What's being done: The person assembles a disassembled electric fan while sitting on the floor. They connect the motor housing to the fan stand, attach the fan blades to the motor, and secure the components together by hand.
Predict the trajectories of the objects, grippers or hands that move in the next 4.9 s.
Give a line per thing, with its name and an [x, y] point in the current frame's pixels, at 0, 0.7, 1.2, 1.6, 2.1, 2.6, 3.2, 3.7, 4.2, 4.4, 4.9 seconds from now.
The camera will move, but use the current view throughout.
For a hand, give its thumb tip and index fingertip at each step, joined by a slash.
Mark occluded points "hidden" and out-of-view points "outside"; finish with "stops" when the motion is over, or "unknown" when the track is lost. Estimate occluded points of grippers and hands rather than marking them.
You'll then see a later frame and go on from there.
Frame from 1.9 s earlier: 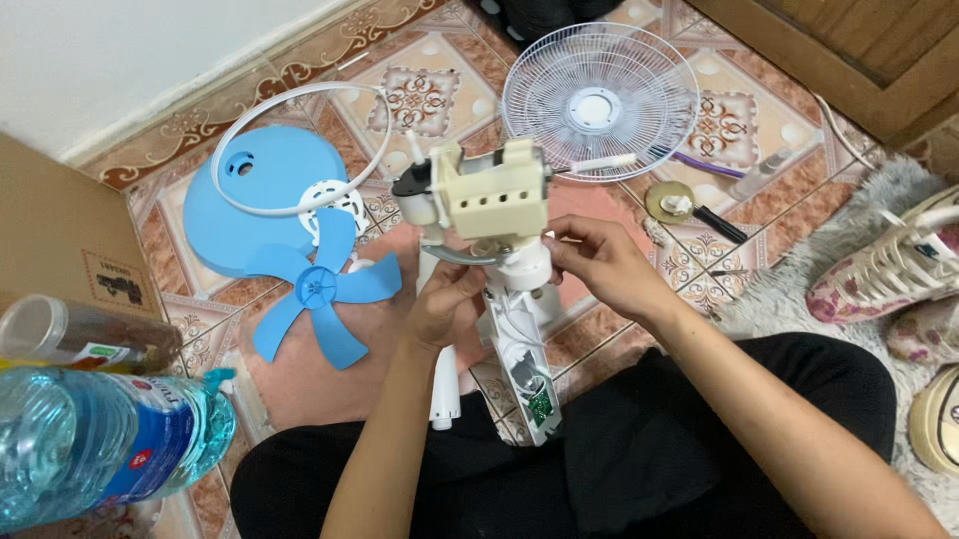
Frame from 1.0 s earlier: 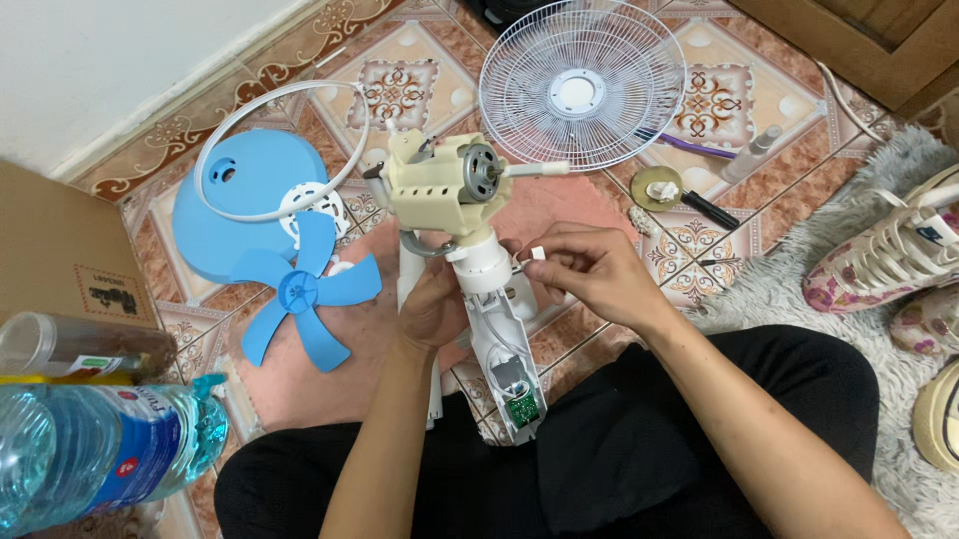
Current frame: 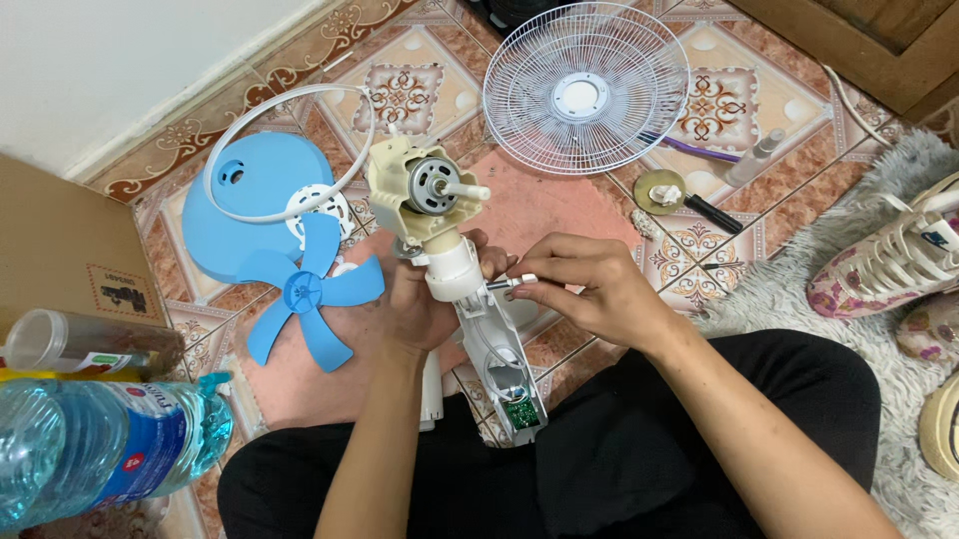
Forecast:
fan motor head with white stand column: [451, 264] [436, 282] [427, 293] [424, 287] [419, 281] [390, 274] [398, 250] [417, 239] [422, 243] [428, 244] [473, 243]
metal bolt with white knob: [521, 280] [509, 303] [504, 306] [499, 307] [492, 297] [501, 285] [487, 276] [495, 271] [485, 273] [493, 261] [518, 252]
left hand: [428, 265]/[486, 240] [442, 341]/[477, 276] [428, 353]/[467, 284] [430, 328]/[468, 272] [425, 318]/[466, 272] [372, 301]/[440, 263] [382, 272]/[445, 241] [401, 258]/[466, 244] [408, 268]/[472, 246] [415, 270]/[478, 243] [480, 265]/[503, 240]
right hand: [511, 292]/[503, 284] [500, 315]/[493, 309] [498, 317]/[488, 312] [507, 319]/[495, 314] [495, 310]/[485, 303] [501, 298]/[497, 286] [494, 289]/[486, 274] [496, 285]/[491, 272] [493, 286]/[488, 280] [494, 276]/[494, 276] [516, 270]/[507, 261]

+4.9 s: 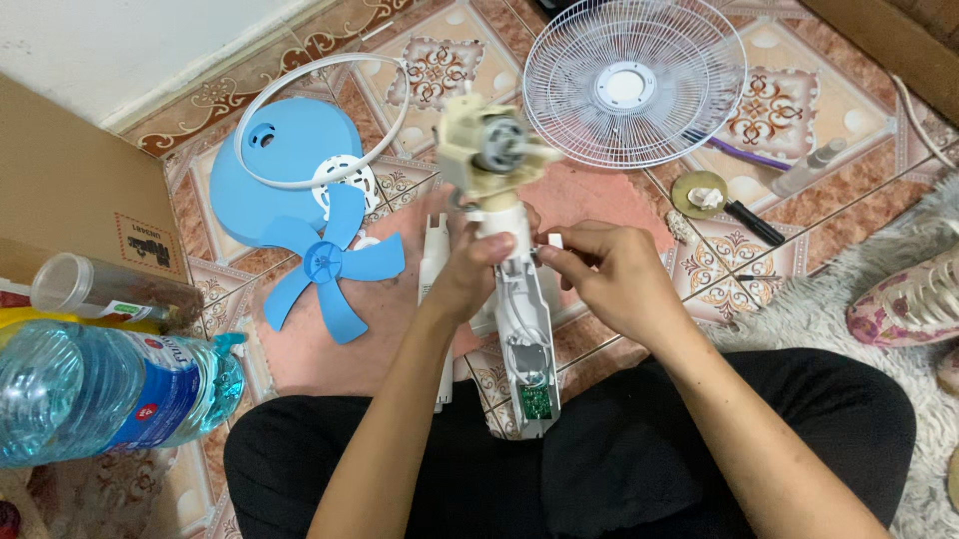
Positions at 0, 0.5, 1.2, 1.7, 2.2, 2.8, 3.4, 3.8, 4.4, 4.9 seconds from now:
fan motor head with white stand column: [505, 228] [487, 208] [467, 221] [470, 227] [453, 221] [428, 210] [432, 196] [434, 201] [443, 202] [425, 210]
metal bolt with white knob: [551, 241] [532, 237] [507, 268] [497, 272] [513, 256] [503, 220] hidden hidden hidden hidden
left hand: [511, 251]/[535, 228] [507, 227]/[526, 217] [469, 203]/[506, 241] [467, 207]/[505, 239] [469, 196]/[468, 235] [451, 190]/[487, 244] [440, 212]/[456, 230] [451, 219]/[454, 226] [444, 232]/[449, 233] [440, 235]/[461, 224]
right hand: [548, 260]/[538, 250] [540, 249]/[519, 249] [512, 281]/[499, 274] [523, 286]/[495, 281] [517, 267]/[537, 305] [497, 228]/[475, 213] [483, 237]/[464, 234] [485, 239]/[473, 238] [481, 241]/[477, 247] [493, 238]/[490, 251]

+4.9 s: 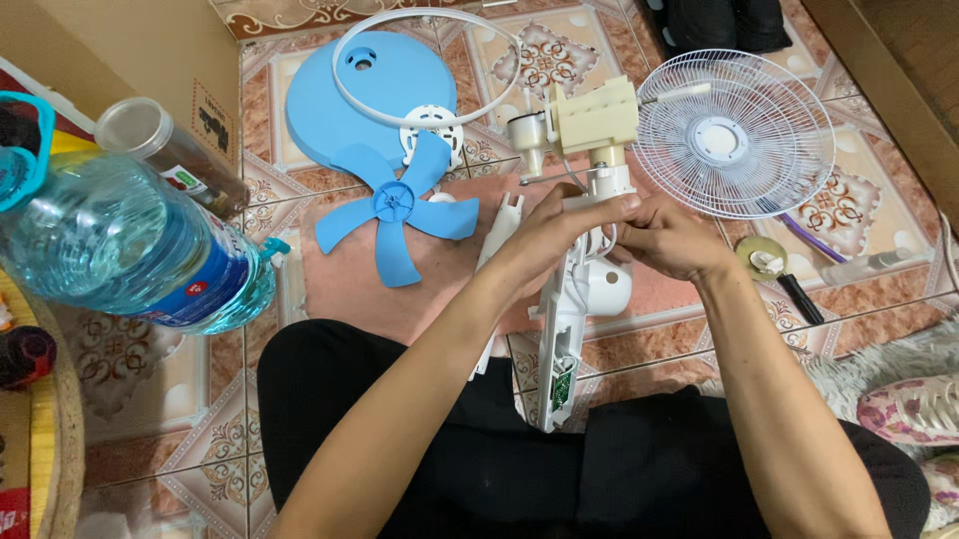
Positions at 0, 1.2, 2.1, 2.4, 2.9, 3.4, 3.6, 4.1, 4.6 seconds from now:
fan motor head with white stand column: [608, 183] [548, 201] [561, 213] [580, 228] [587, 228] [586, 238] [594, 243] [642, 265] [675, 283]
left hand: [649, 209]/[614, 209] [571, 226]/[557, 210] [604, 233]/[565, 229] [636, 237]/[585, 228] [639, 247]/[573, 244] [625, 252]/[592, 206] [619, 268]/[603, 225] [637, 259]/[601, 233] [649, 284]/[650, 228]
right hand: [601, 233]/[593, 244] [601, 372]/[599, 362] [586, 336]/[588, 323] [591, 325]/[597, 304] [581, 314]/[576, 290] [564, 317]/[583, 304] [563, 321]/[591, 291] [582, 321]/[624, 303] [617, 326]/[664, 331]

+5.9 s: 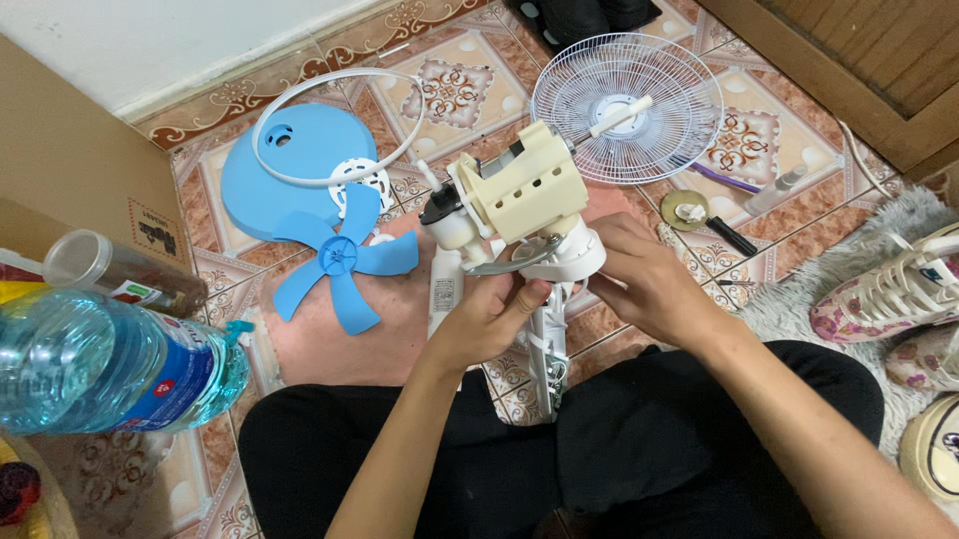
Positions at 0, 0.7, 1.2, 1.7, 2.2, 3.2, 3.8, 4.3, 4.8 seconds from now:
fan motor head with white stand column: [563, 249] [561, 253] [573, 247] [577, 245] [579, 228] [571, 221] [579, 225] [578, 221] [567, 219]
left hand: [542, 286]/[550, 240] [544, 291]/[552, 243] [549, 286]/[555, 235] [549, 289]/[554, 238] [555, 270]/[572, 234] [543, 250]/[559, 212] [548, 247]/[562, 208] stops
right hand: [580, 279]/[570, 268] [583, 272]/[573, 287] [586, 287]/[556, 241] [578, 214]/[572, 224] [571, 197]/[527, 123] [615, 241]/[602, 167] [591, 248]/[581, 224] [593, 256]/[598, 272] [594, 281]/[576, 243]

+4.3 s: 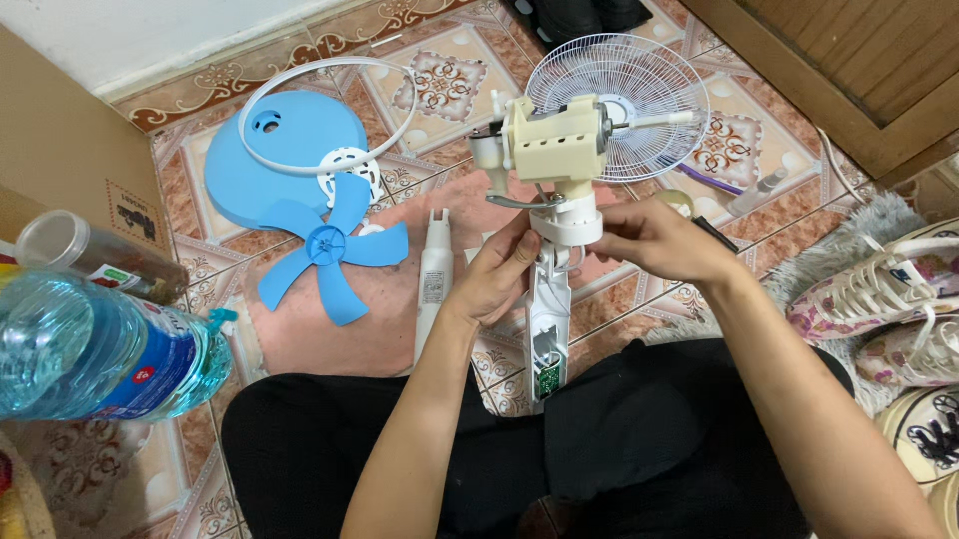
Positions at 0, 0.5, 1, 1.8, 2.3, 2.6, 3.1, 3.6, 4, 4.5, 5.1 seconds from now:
fan motor head with white stand column: [569, 216] [559, 212] [562, 212] [558, 208] [552, 208] [545, 207] [540, 203] [553, 209] [555, 213] [538, 202] [512, 207]
metal bolt with white knob: [586, 250] [576, 245] [580, 244] [580, 240] [576, 242] [572, 244] [563, 236] [574, 245] [578, 248] [578, 244] [553, 255]
left hand: [537, 239]/[550, 202] [533, 238]/[549, 197] [538, 242]/[552, 203] [537, 242]/[548, 205] [530, 241]/[542, 205] [526, 240]/[539, 205] [524, 239]/[536, 204] [534, 243]/[545, 208] [539, 250]/[553, 214] [532, 239]/[549, 212] [458, 179]/[537, 214]
right hand: [584, 249]/[588, 266] [584, 274]/[567, 237] [574, 232]/[573, 249] [581, 250]/[576, 258] [581, 253]/[569, 246] [580, 244]/[575, 272] [537, 285]/[537, 284] [554, 295]/[549, 295] [552, 293]/[550, 287] [556, 291]/[551, 277] [530, 297]/[529, 291]

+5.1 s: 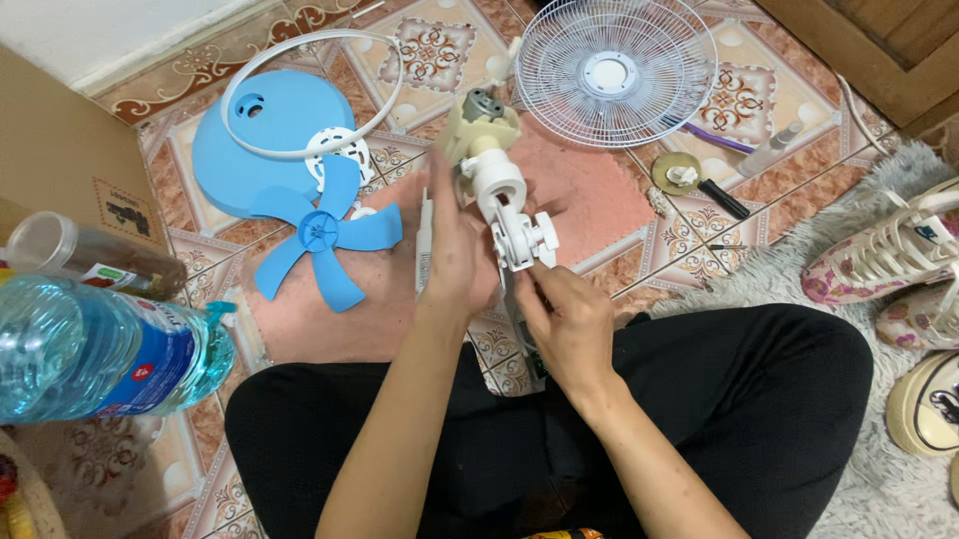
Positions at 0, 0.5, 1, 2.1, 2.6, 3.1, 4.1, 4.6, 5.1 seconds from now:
fan motor head with white stand column: [499, 186] [467, 205] [475, 204] [449, 216] [461, 209] [465, 205] [485, 231] [481, 228] [493, 233]
metal bolt with white knob: [545, 235] [517, 241] [521, 239] [499, 238] [512, 247] [518, 235] [519, 230] hidden hidden
left hand: [438, 160]/[527, 192] [464, 176]/[482, 202] [502, 219]/[504, 203] [469, 212]/[493, 211] [474, 208]/[508, 225] [461, 182]/[525, 187] [529, 235]/[511, 170] [523, 244]/[503, 181] [537, 256]/[525, 212]
right hand: [523, 280]/[523, 274] [498, 287]/[493, 288] [508, 284]/[500, 288] [498, 252]/[498, 251] [511, 281]/[501, 247] [512, 239]/[536, 273] [520, 250]/[515, 243] [509, 282]/[507, 281] [513, 281]/[518, 289]

